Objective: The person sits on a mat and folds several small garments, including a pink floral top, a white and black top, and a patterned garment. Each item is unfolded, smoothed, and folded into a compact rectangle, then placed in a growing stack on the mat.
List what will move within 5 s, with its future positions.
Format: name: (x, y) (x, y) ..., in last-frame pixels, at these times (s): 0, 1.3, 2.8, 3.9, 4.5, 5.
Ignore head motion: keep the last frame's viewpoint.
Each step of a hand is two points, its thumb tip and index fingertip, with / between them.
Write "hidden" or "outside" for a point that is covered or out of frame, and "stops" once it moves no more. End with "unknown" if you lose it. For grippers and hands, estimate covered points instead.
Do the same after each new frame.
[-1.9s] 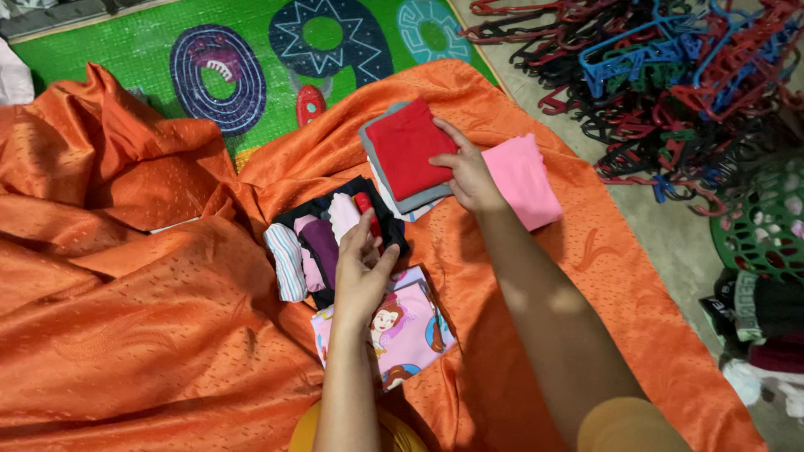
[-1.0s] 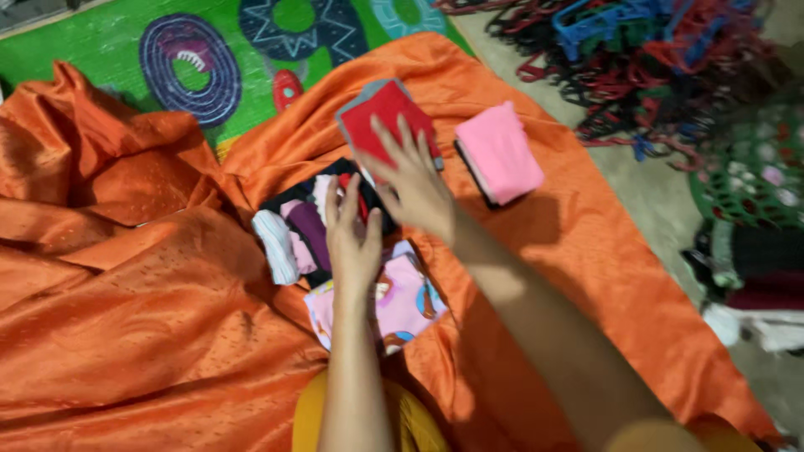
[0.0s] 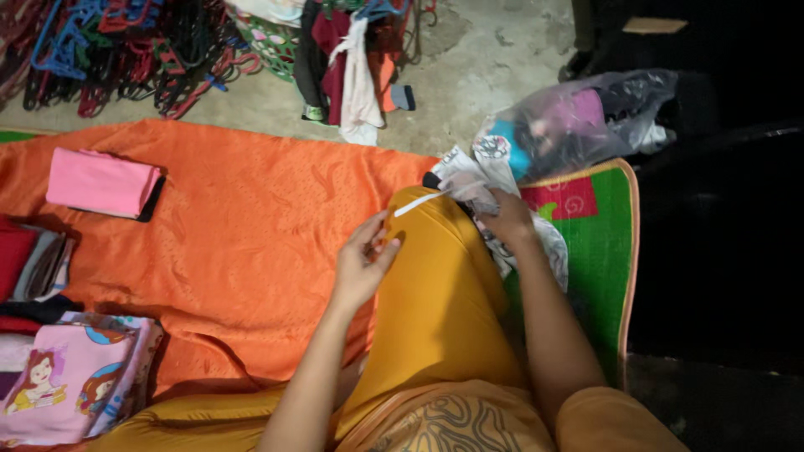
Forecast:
pink floral top with white trim: (467, 188) (268, 295) (234, 340) (276, 353) (261, 314) (257, 309)
left hand: (395, 241)/(385, 213) (271, 284)/(273, 282) (257, 311)/(247, 309) (261, 322)/(226, 303) (192, 336)/(205, 321) (227, 308)/(260, 289)
right hand: (481, 210)/(490, 188) (275, 276)/(277, 271) (267, 292)/(267, 296) (262, 313)/(258, 313) (310, 197)/(302, 202) (287, 308)/(277, 312)

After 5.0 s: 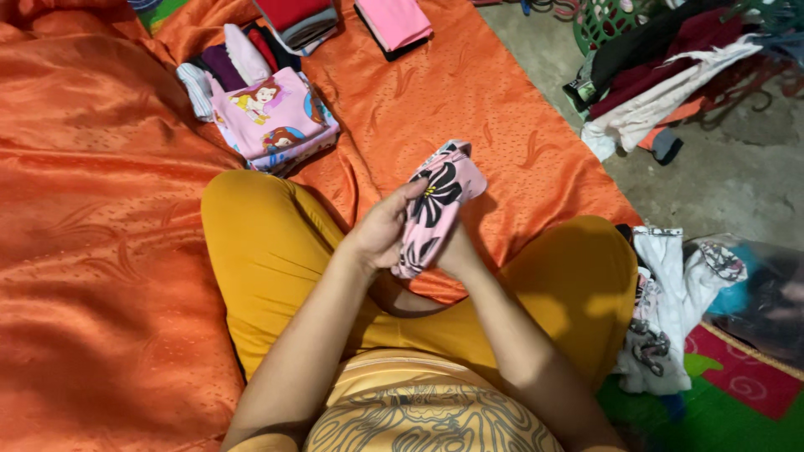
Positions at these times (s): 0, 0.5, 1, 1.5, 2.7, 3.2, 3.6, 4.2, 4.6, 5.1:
pink floral top with white trim: (438, 203) (447, 231) (406, 197) (418, 152) (433, 190) (411, 183) (394, 195) (447, 172) (472, 183) (473, 112)
left hand: (420, 182)/(451, 193) (430, 198)/(463, 178) (336, 127)/(345, 95) (302, 118)/(320, 85) (370, 214)/(397, 173) (375, 208)/(397, 148) (354, 213)/(388, 149) (314, 116)/(320, 75) (340, 155)/(347, 145) (378, 43)/(383, 36)
right hand: (423, 222)/(413, 217) (445, 188)/(425, 178) (475, 188)/(454, 174) (511, 184)/(579, 122) (524, 173)/(511, 142) (481, 196)/(492, 144) (497, 218)/(491, 195) (587, 170)/(606, 163) (603, 217)/(613, 210) (600, 83)/(609, 65)

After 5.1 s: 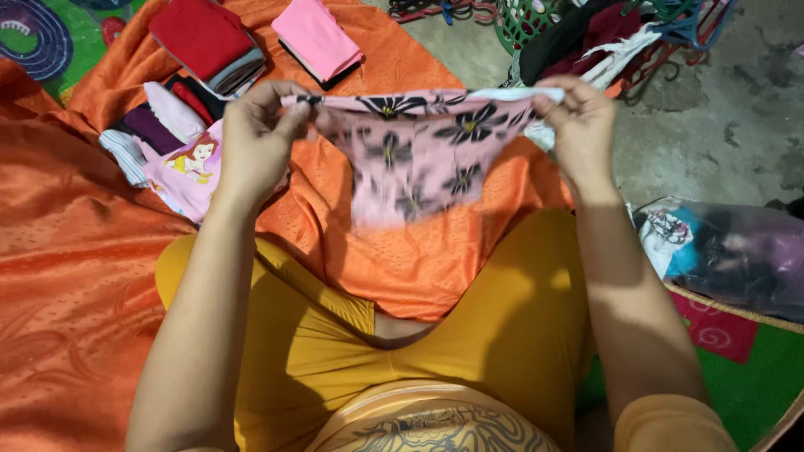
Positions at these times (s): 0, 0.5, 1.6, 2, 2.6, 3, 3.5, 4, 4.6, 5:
pink floral top with white trim: (418, 151) (400, 174) (407, 201) (406, 197) (407, 193) (408, 191) (416, 178) (400, 196) stops
left hand: (308, 106)/(311, 99) (321, 225)/(330, 218) (396, 158)/(391, 136) (398, 154)/(391, 131) (396, 154)/(390, 132) (397, 154)/(389, 132) (386, 168)/(390, 162) (453, 186)/(456, 180) (440, 178)/(446, 170) (440, 168)/(448, 160)
right hand: (533, 99)/(537, 82) (475, 230)/(467, 218) (470, 155)/(472, 160) (463, 183)/(464, 180) (475, 186)/(481, 182) (496, 208)/(494, 200) (427, 185)/(401, 171) (460, 177)/(458, 156) (467, 170)/(465, 148) (470, 169)/(464, 143)

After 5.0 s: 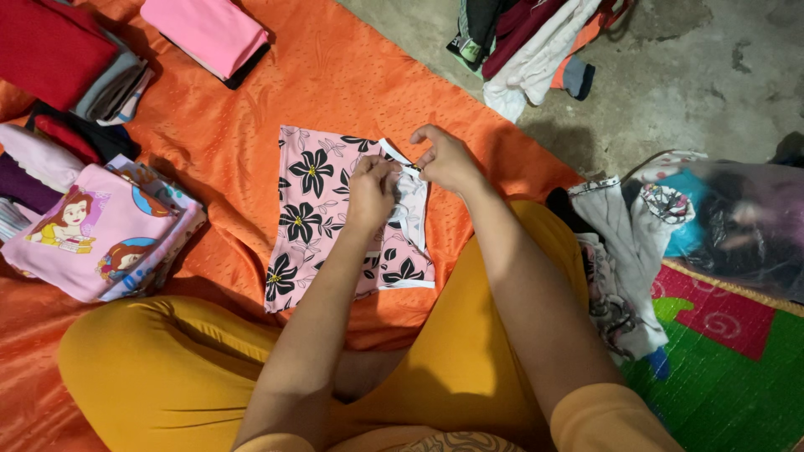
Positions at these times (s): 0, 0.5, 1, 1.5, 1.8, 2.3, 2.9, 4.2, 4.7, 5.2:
pink floral top with white trim: (348, 218) (350, 216) (349, 214) (350, 210) (350, 209) (350, 210) (346, 208) (350, 218) (342, 204) (346, 201)
left hand: (390, 178)/(397, 167) (384, 179)/(391, 167) (381, 198)/(392, 181) (376, 183)/(376, 175) (378, 186)/(377, 182) (381, 183)/(382, 175) (394, 224)/(391, 205) (294, 140)/(294, 137) (273, 141)/(268, 124) (314, 284)/(323, 256)
right hand: (425, 175)/(414, 143) (422, 174)/(402, 177) (414, 176)/(404, 171) (423, 176)/(402, 173) (421, 177)/(398, 171) (420, 180)/(391, 167) (419, 185)/(394, 163) (412, 192)/(413, 187) (424, 127)/(418, 107) (432, 163)/(421, 156)

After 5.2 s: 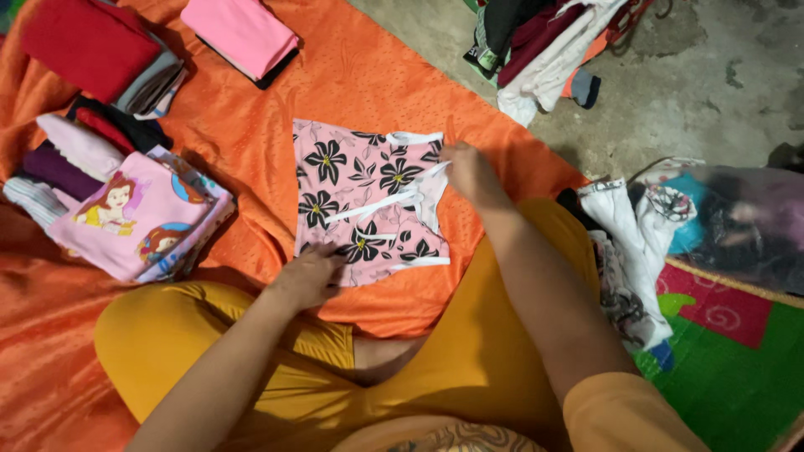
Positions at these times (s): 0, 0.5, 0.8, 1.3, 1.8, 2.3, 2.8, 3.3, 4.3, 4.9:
pink floral top with white trim: (369, 201) (371, 209) (373, 210) (373, 211) (373, 207) (372, 205) (371, 215) (373, 218) (372, 213) (370, 206)
left hand: (338, 281)/(347, 254) (323, 272)/(319, 278) (323, 275)/(321, 278) (327, 267)/(319, 268) (317, 278)/(319, 271) (368, 277)/(363, 269) (417, 272)/(416, 241) (421, 276)/(411, 228) (419, 277)/(420, 238) (297, 279)/(309, 271)
right hand: (452, 165)/(441, 158) (442, 232)/(429, 226) (433, 242)/(419, 240) (451, 253)/(437, 216) (455, 255)/(450, 252) (439, 224)/(436, 223) (416, 229)/(421, 227) (425, 243)/(411, 220) (450, 246)/(449, 232) (442, 255)/(439, 252)

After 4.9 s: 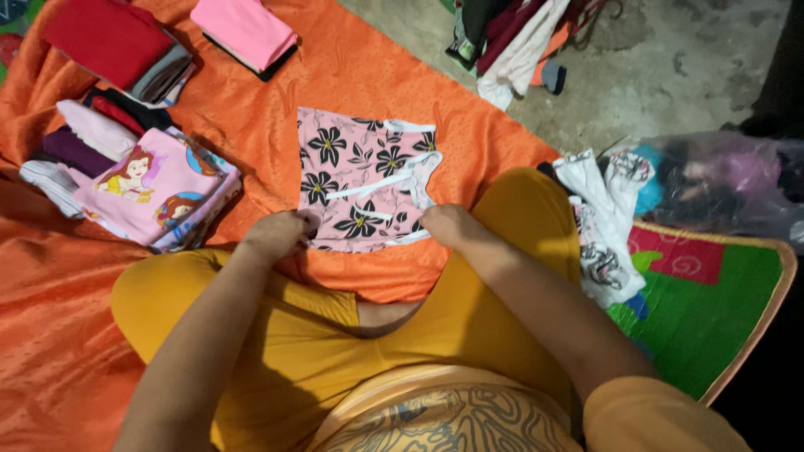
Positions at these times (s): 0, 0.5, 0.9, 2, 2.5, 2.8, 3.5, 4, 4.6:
pink floral top with white trim: (366, 180) (366, 144) (365, 136) (359, 144) (363, 146) (360, 144) (383, 156) (355, 100) (356, 143)
left hand: (299, 243)/(310, 237) (305, 128)/(295, 120) (316, 153)/(318, 125) (314, 163)/(312, 112) (402, 174)/(396, 141) (409, 166)/(395, 132) (349, 127)/(363, 127) (341, 157)/(351, 141) (340, 178)/(337, 170)
right hand: (432, 228)/(429, 226) (437, 138)/(438, 140) (423, 133)/(429, 113) (418, 148)/(408, 112) (420, 129)/(429, 108) (413, 127)/(411, 113) (398, 110)/(385, 94) (397, 143)/(390, 139) (377, 161)/(382, 126)

